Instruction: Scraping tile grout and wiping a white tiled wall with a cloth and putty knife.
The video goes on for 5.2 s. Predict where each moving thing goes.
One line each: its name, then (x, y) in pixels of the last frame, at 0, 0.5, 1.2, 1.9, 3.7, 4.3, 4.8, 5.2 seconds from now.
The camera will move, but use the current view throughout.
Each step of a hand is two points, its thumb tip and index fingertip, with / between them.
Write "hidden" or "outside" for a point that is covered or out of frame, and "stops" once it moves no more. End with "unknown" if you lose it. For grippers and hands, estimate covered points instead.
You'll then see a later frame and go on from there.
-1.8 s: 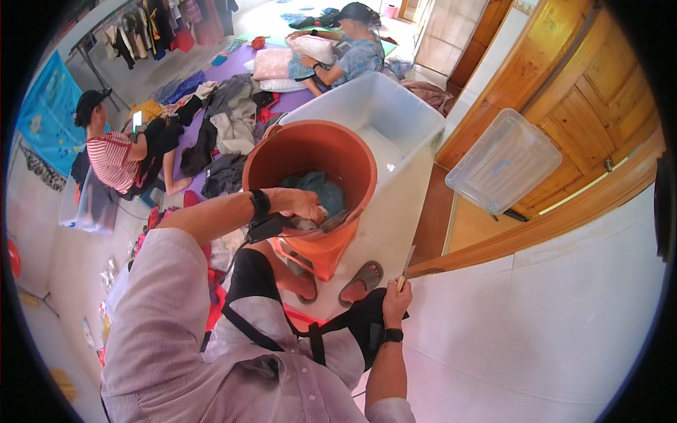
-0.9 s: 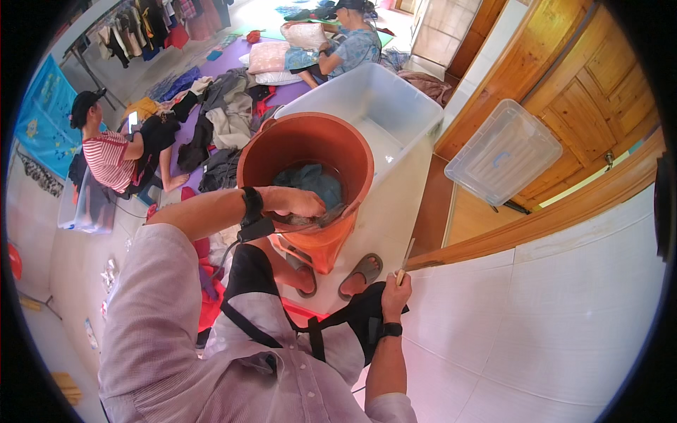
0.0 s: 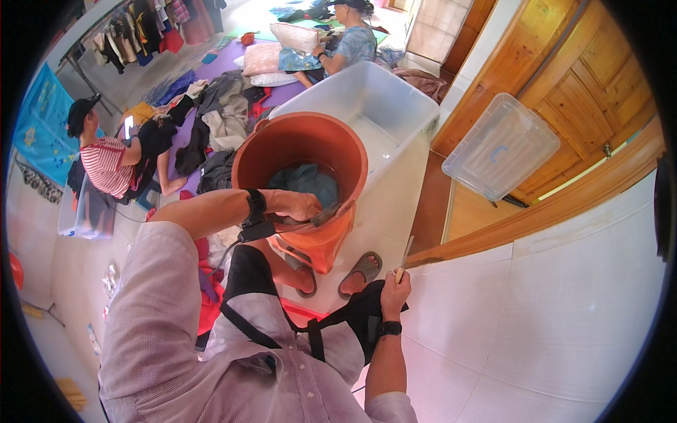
small beige cloth: (297, 222) (295, 219) (292, 200) (293, 180) (538, 239) (576, 204) hidden hidden
putty knife with wooden handle: (402, 266) (402, 266) (404, 267) (393, 265) (382, 248) (383, 252) (383, 255) (383, 258)
left hand: (318, 213)/(315, 219) (315, 212)/(313, 216) (304, 197)/(299, 199) (298, 181)/(298, 173) (545, 250)/(538, 215) (588, 211)/(564, 191) unknown
right hand: (391, 271)/(396, 268) (391, 271)/(396, 268) (393, 271)/(396, 271) (386, 269)/(390, 268) (359, 276)/(375, 265) (369, 266)/(379, 261) (376, 266)/(383, 263) (375, 266)/(383, 264)

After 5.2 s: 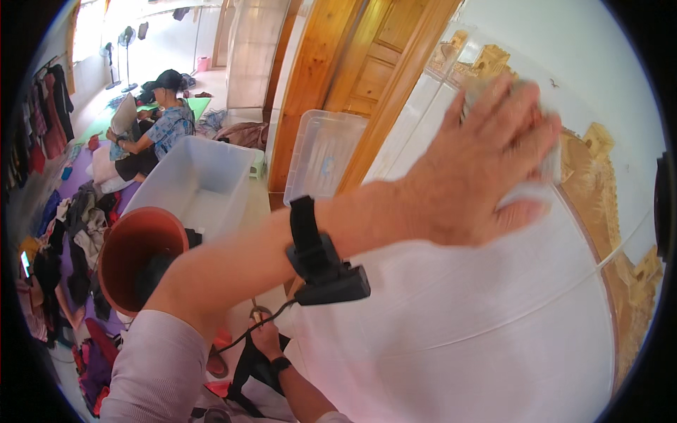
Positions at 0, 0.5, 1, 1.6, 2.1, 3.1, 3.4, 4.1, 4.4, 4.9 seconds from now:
small beige cloth: (514, 118) (483, 42) (612, 231) (367, 225) (335, 241) (333, 257) (361, 210) (403, 120) (356, 227) (375, 192)
putty knife with wooden handle: (255, 308) (257, 304) (257, 302) (258, 300) (259, 305) (257, 308) (263, 289) (262, 312) (260, 300) (262, 290)
left hand: (531, 213)/(552, 121) (519, 61)/(478, 32) (567, 352)/(628, 270) (384, 245)/(363, 208) (342, 239)/(325, 235) (350, 266)/(331, 243) (368, 211)/(349, 201) (434, 150)/(413, 116) (367, 239)/(347, 216) (394, 190)/(369, 182)

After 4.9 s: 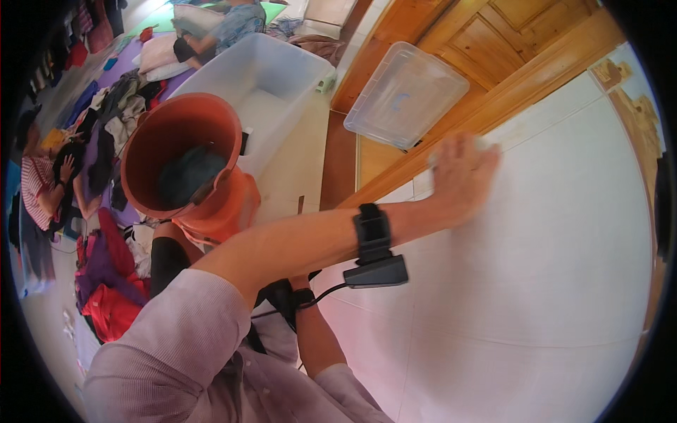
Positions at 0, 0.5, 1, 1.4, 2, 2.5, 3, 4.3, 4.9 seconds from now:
small beige cloth: (473, 146) (467, 160) (373, 229) (226, 186) (98, 157) (140, 103) (161, 112) (135, 114) (144, 123)
putty knife with wooden handle: (300, 206) (305, 211) (309, 216) (313, 221) (329, 210) (278, 140) (219, 165) (202, 115) (399, 245)
left hand: (497, 153)/(466, 132) (476, 189)/(480, 151) (386, 206)/(383, 215) (229, 183)/(239, 168) (92, 152)/(94, 140) (147, 99)/(146, 96) (174, 135)/(174, 120) (159, 126)/(164, 105) (141, 148)/(133, 121)
right hand: (277, 243)/(283, 238) (287, 244)/(293, 241) (293, 239)/(301, 236) (302, 232)/(306, 231) (317, 223)/(319, 223) (279, 159)/(283, 143) (223, 164)/(221, 161) (212, 134)/(212, 127) (390, 266)/(388, 251)

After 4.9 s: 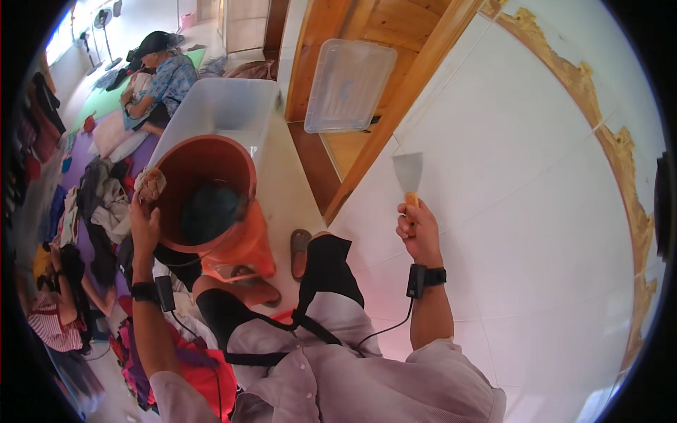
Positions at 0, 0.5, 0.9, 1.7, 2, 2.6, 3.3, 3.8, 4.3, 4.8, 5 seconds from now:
putty knife with wooden handle: (409, 187) (421, 179) (415, 161) (420, 148) (419, 138) (425, 140) (431, 129) (430, 136) (418, 144) (412, 145) (419, 157)
left hand: (155, 207)/(138, 186) (178, 213)/(166, 195) (227, 232)/(221, 219) (237, 245)/(230, 224) stops
right hand: (410, 205)/(403, 196) (422, 191)/(415, 185) (415, 163)/(412, 155) (419, 148)/(419, 140) (421, 139)/(421, 137) (427, 136)/(427, 137) (433, 126)/(433, 129) (430, 134)/(431, 137) (421, 147)/(422, 146) (412, 145)/(413, 144) (418, 154)/(419, 154)

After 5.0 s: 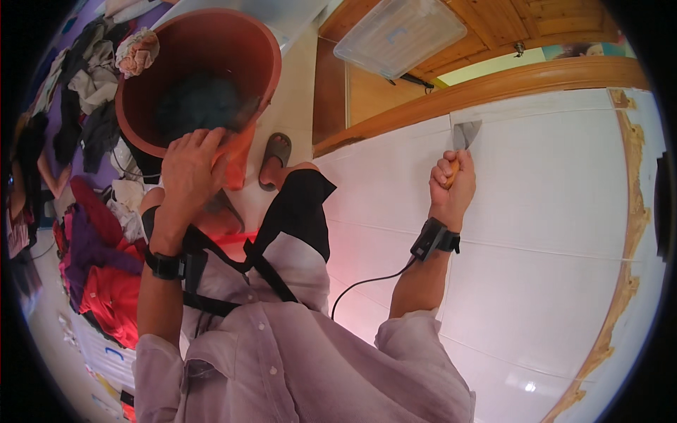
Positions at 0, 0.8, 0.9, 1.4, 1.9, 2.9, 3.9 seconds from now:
putty knife with wooden handle: (460, 149) (458, 146) (453, 138) (458, 144) (447, 149) (463, 132) (473, 127)
left hand: (220, 154)/(220, 127) (221, 153)/(221, 128) (217, 153)/(215, 129) (216, 152)/(215, 124) (440, 164)/(433, 131) (464, 157)/(461, 128) (472, 155)/(475, 126)
right hand: (461, 146)/(461, 145) (458, 147)/(459, 147) (454, 137)/(455, 139) (459, 145)/(459, 145) (452, 152)/(444, 155) (460, 166)/(450, 164) (471, 164)/(463, 159)

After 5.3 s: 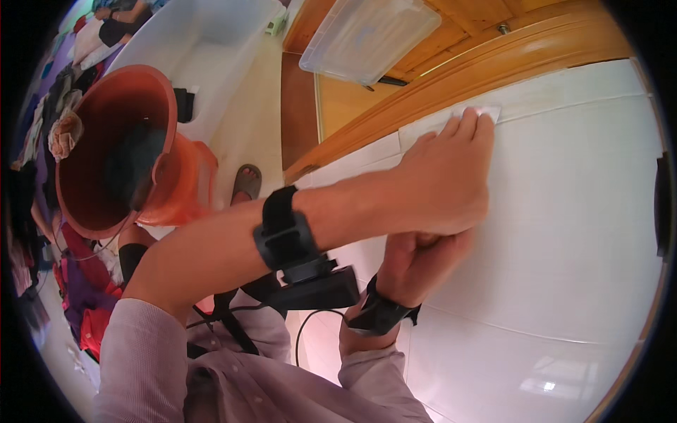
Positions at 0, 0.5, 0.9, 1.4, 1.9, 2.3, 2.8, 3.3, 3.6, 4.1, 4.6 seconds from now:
putty knife with wooden handle: (468, 135) (481, 128) (474, 135) (497, 114) (483, 134) (504, 114) (493, 123) (522, 102) (519, 99) (510, 118) (512, 113)
left hand: (464, 189)/(479, 133) (477, 182)/(489, 124) (482, 179)/(496, 124) (492, 172)/(501, 116) (487, 169)/(506, 121) (501, 165)/(513, 110) (502, 165)/(517, 117) (511, 156)/(521, 103) (512, 152)/(518, 104) (508, 161)/(518, 113) (518, 148)/(524, 100)
right hand: (455, 206)/(445, 182) (473, 207)/(454, 195) (476, 195)/(458, 194) (483, 190)/(470, 166) (479, 191)/(467, 169) (493, 182)/(479, 165) (498, 174)/(486, 163) (509, 170)/(501, 133) (510, 167)/(499, 129) (507, 176)/(496, 145) (510, 169)/(497, 141)

